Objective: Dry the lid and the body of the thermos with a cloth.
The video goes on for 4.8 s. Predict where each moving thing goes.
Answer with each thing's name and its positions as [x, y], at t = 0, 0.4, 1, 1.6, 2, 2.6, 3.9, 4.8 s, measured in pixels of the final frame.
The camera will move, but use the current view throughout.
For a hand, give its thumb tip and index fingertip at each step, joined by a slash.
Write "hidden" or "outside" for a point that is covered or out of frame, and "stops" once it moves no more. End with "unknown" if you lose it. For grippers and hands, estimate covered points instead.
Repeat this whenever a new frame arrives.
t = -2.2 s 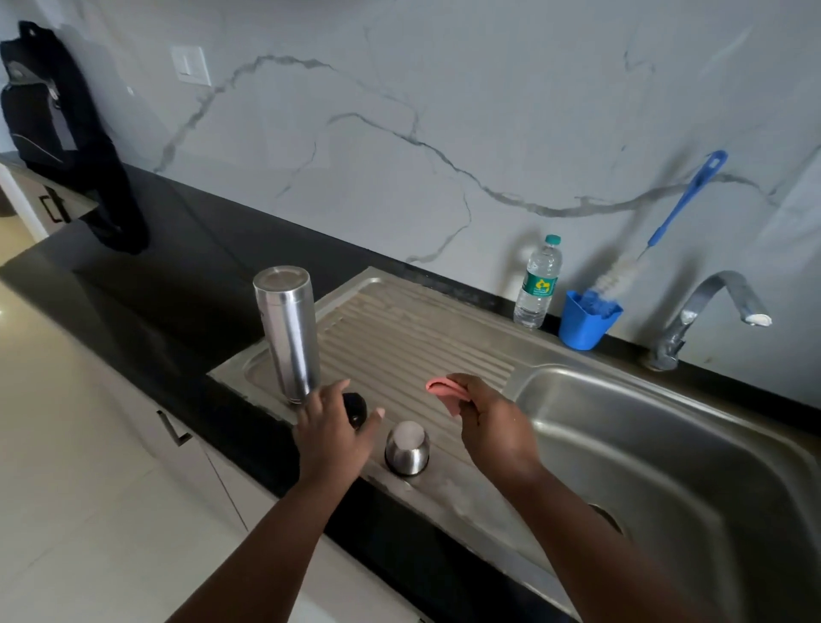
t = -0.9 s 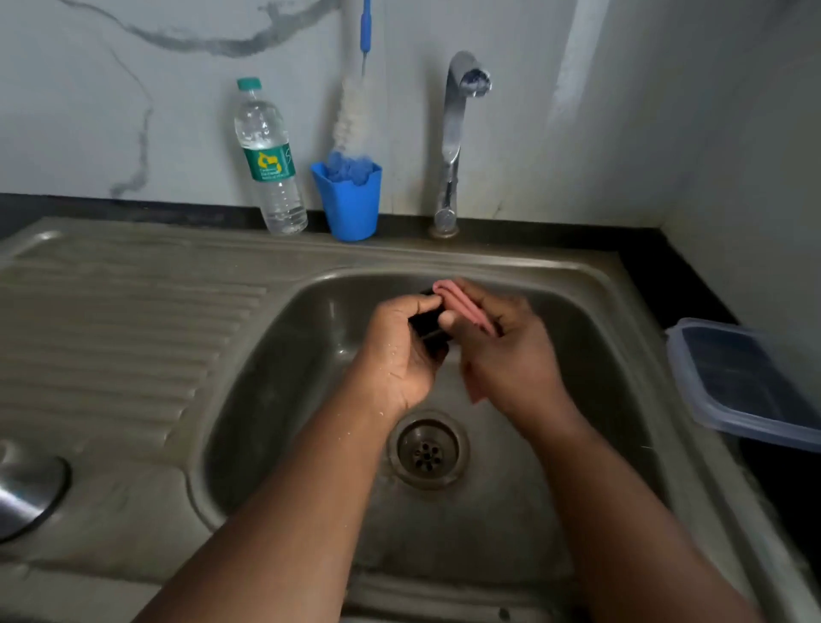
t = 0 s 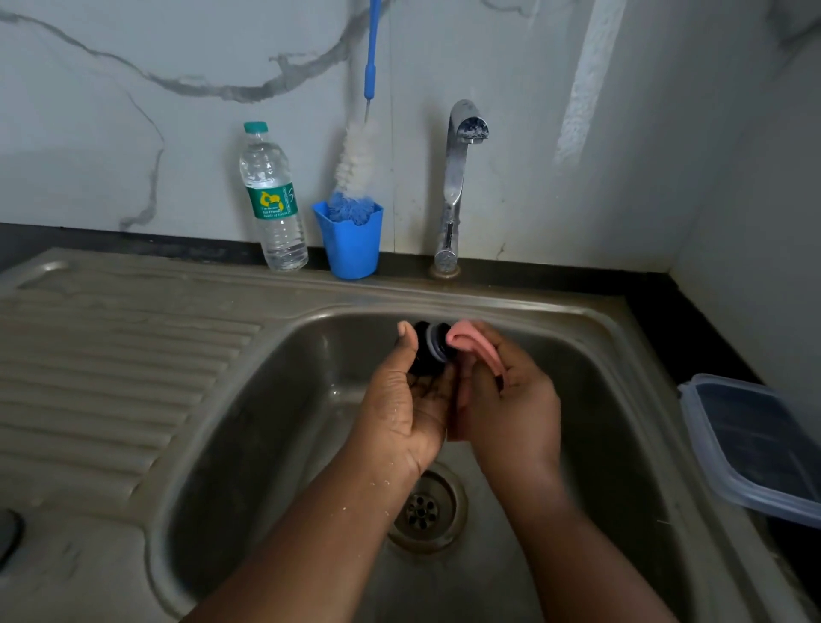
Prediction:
black thermos stopper lid: [430, 347] [432, 345] [431, 344] [432, 348] [452, 343] [456, 341] [440, 340] [426, 348]
pink cloth: [471, 353] [463, 357] [462, 371] [463, 352] [487, 356] [489, 363] [481, 346] [475, 352]
left hand: [413, 323]/[443, 337] [418, 319]/[448, 329] [430, 321]/[448, 333] [455, 349]/[455, 336] [451, 331]/[463, 339] [429, 328]/[452, 332] [400, 318]/[449, 330] [419, 323]/[453, 338]
right hand: [478, 359]/[463, 321] [464, 362]/[446, 327] [469, 359]/[453, 332] [458, 358]/[450, 317] [491, 353]/[475, 317] [488, 356]/[481, 321] [478, 355]/[465, 312] [474, 350]/[462, 316]

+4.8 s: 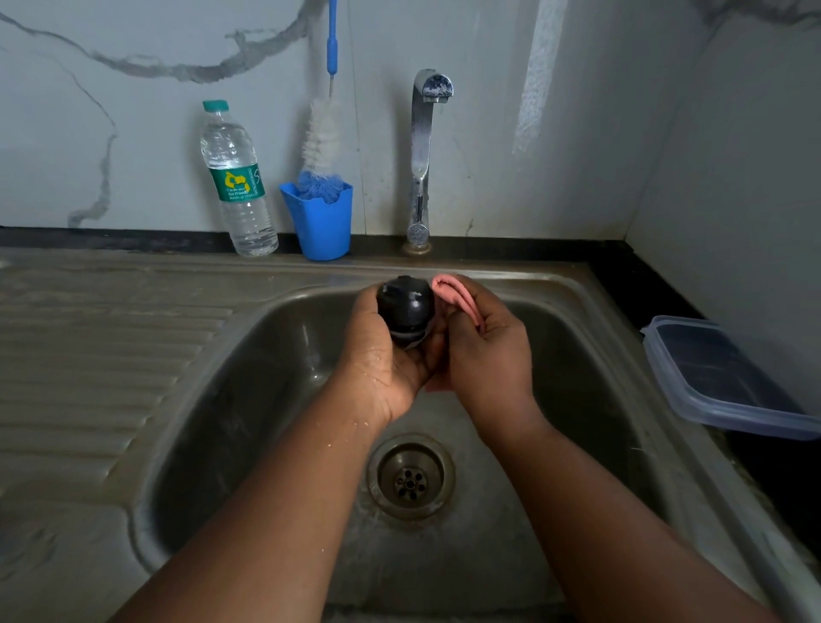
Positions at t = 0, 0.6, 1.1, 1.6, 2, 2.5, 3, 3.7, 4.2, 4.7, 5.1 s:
black thermos stopper lid: [405, 310] [397, 325] [383, 322] [414, 344] [388, 314] [443, 312] [378, 310] [371, 291] [215, 311] outside outside
pink cloth: [453, 306] [413, 313] [403, 310] [416, 310] [437, 330] [489, 319] [445, 335] [410, 335] [398, 315] [289, 387] [228, 429]
left hand: [397, 286]/[431, 298] [375, 280]/[388, 299] [378, 289]/[412, 302] [410, 291]/[434, 304] [367, 287]/[406, 305] [499, 326]/[450, 275] [376, 275]/[384, 298] [362, 262]/[380, 280] [285, 327]/[208, 275] outside outside
right hand: [452, 305]/[439, 272] [424, 321]/[401, 291] [420, 334]/[392, 297] [431, 333]/[405, 291] [433, 320]/[415, 305] [482, 315]/[478, 293] [466, 310]/[464, 288] [421, 344]/[391, 319] [410, 333]/[395, 287] [333, 395]/[281, 360] [289, 436]/[209, 416]

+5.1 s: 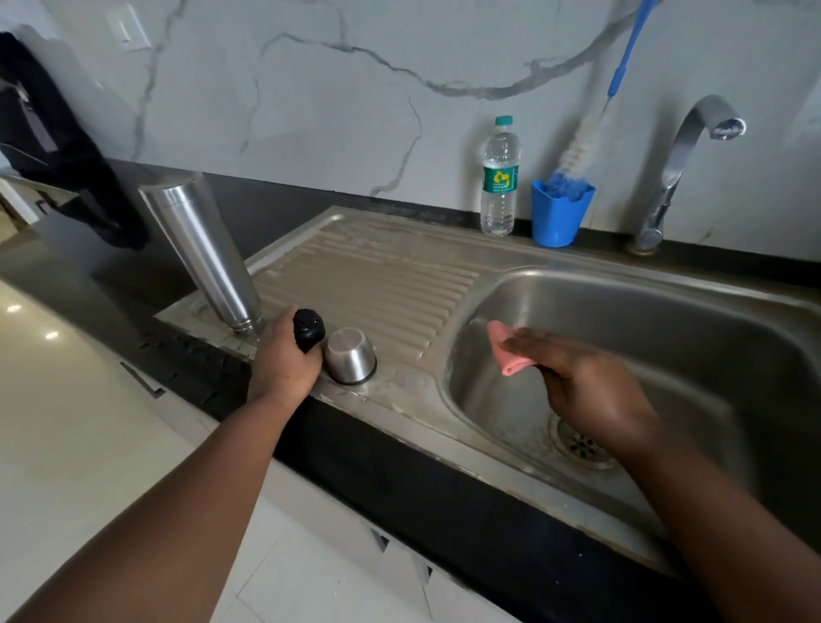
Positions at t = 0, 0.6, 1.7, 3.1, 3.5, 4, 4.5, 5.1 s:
stainless steel thermos body: [203, 252] [203, 252] [198, 207] [590, 292] [590, 293] [588, 271] [606, 283] [589, 283]
pink cloth: [507, 349] [367, 293] [266, 185] [678, 349] [683, 361] [675, 349] [683, 353] [666, 340]
left hand: [324, 340]/[305, 316] [301, 335]/[266, 296] [229, 225]/[199, 224] [629, 265]/[609, 298] [609, 276]/[628, 298] [603, 262]/[626, 287] [615, 256]/[630, 279] [603, 258]/[619, 284]
right hand: [538, 366]/[503, 338] [410, 316]/[353, 283] [284, 188]/[248, 164] [666, 358]/[676, 343] [675, 335]/[684, 340] [666, 333]/[677, 344] [690, 322]/[675, 312] [668, 337]/[671, 344]

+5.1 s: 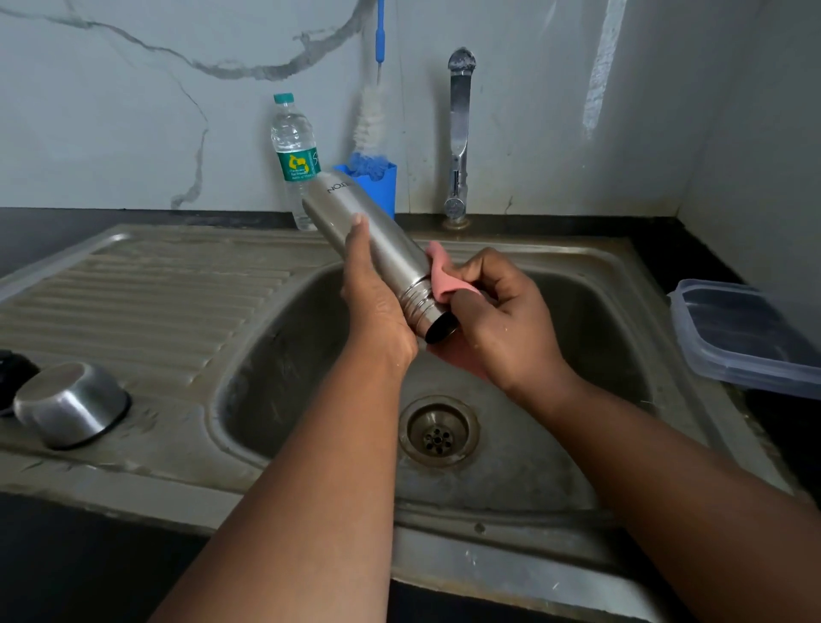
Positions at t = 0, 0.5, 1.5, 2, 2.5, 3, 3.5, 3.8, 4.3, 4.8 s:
stainless steel thermos body: [380, 252] [372, 246] [365, 231] [380, 246] [433, 272] [490, 293] [404, 268] [490, 308] [392, 269] [428, 275]
pink cloth: [449, 293] [440, 275] [460, 293] [494, 295] [444, 254] [558, 226] [455, 275] [556, 240] [451, 272] [468, 260]
left hand: [377, 216]/[415, 249] [368, 213]/[423, 240] [391, 205]/[404, 236] [386, 213]/[394, 245] [392, 219]/[474, 260] [517, 252]/[523, 323] [409, 226]/[448, 265] [516, 269]/[513, 331] [393, 225]/[427, 265] [441, 255]/[461, 269]
right hand: [451, 290]/[454, 296] [450, 295]/[440, 288] [453, 278]/[467, 288] [526, 260]/[519, 251] [446, 294]/[429, 236] [549, 239]/[559, 195] [457, 297]/[438, 260] [548, 239]/[542, 225] [446, 299]/[433, 252] [466, 290]/[454, 246]

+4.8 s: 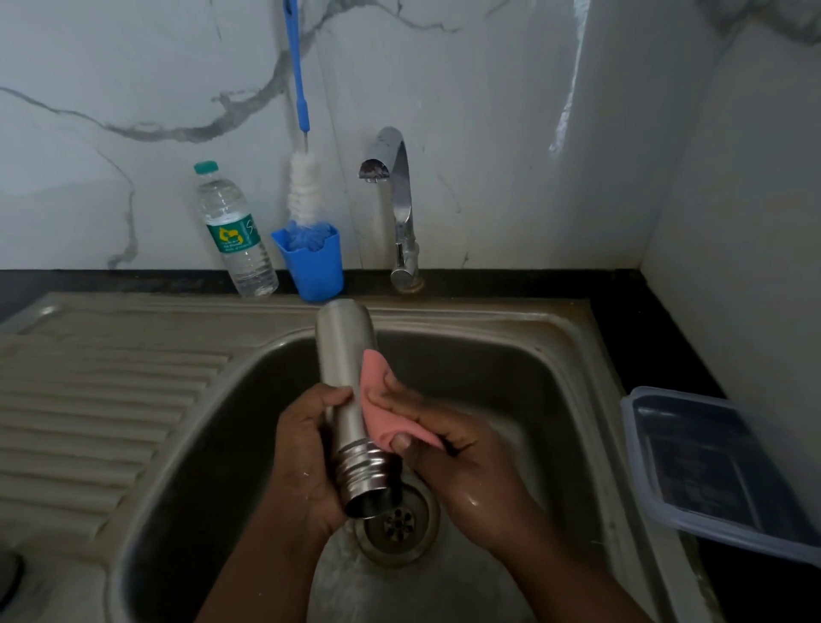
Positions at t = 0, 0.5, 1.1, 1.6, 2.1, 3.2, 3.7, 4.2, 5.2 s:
stainless steel thermos body: [353, 403] [403, 421] [381, 422] [343, 395] [371, 412] [341, 408] [416, 450] [340, 405] [370, 399]
pink cloth: [387, 406] [455, 352] [436, 359] [368, 408] [413, 375] [369, 403] [500, 340] [375, 414] [399, 386]
left hand: [364, 387]/[394, 385] [393, 394]/[448, 421] [386, 400]/[429, 417] [336, 362]/[380, 373] [360, 357]/[403, 386] [329, 369]/[371, 381] [423, 455]/[444, 469] [338, 364]/[380, 383] [353, 374]/[390, 377]
right hand: [388, 441]/[369, 394] [446, 380]/[440, 335] [441, 397]/[419, 351] [379, 443]/[356, 404] [407, 416]/[395, 369] [377, 444]/[349, 405] [489, 358]/[488, 314] [377, 435]/[356, 413] [405, 414]/[389, 376]

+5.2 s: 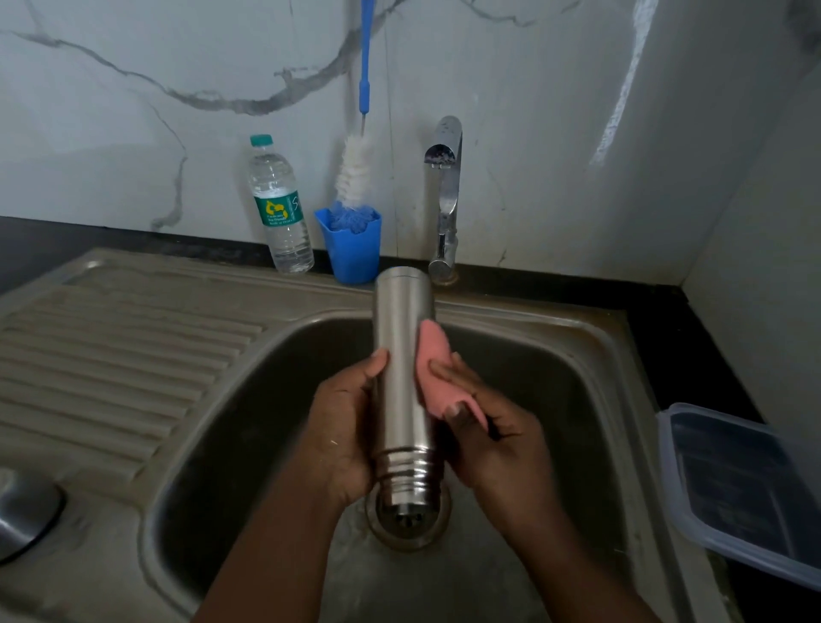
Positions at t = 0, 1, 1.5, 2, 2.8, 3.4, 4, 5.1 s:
stainless steel thermos body: [405, 383] [414, 401] [377, 381] [441, 422] [416, 397] [349, 383] [459, 453] [396, 378]
pink cloth: [440, 372] [465, 362] [427, 394] [512, 341] [438, 369] [408, 397] [535, 351] [476, 342]
left hand: [393, 356]/[425, 365] [410, 345]/[441, 378] [376, 337]/[401, 361] [458, 425]/[475, 439] [427, 356]/[442, 366] [349, 328]/[385, 353] [476, 445]/[468, 417] [418, 413]/[397, 333]
right hand: [441, 401]/[434, 361] [467, 378]/[459, 341] [430, 414]/[422, 386] [504, 365]/[508, 322] [443, 390]/[437, 346] [405, 416]/[394, 396] [537, 361]/[527, 336] [488, 395]/[475, 334]

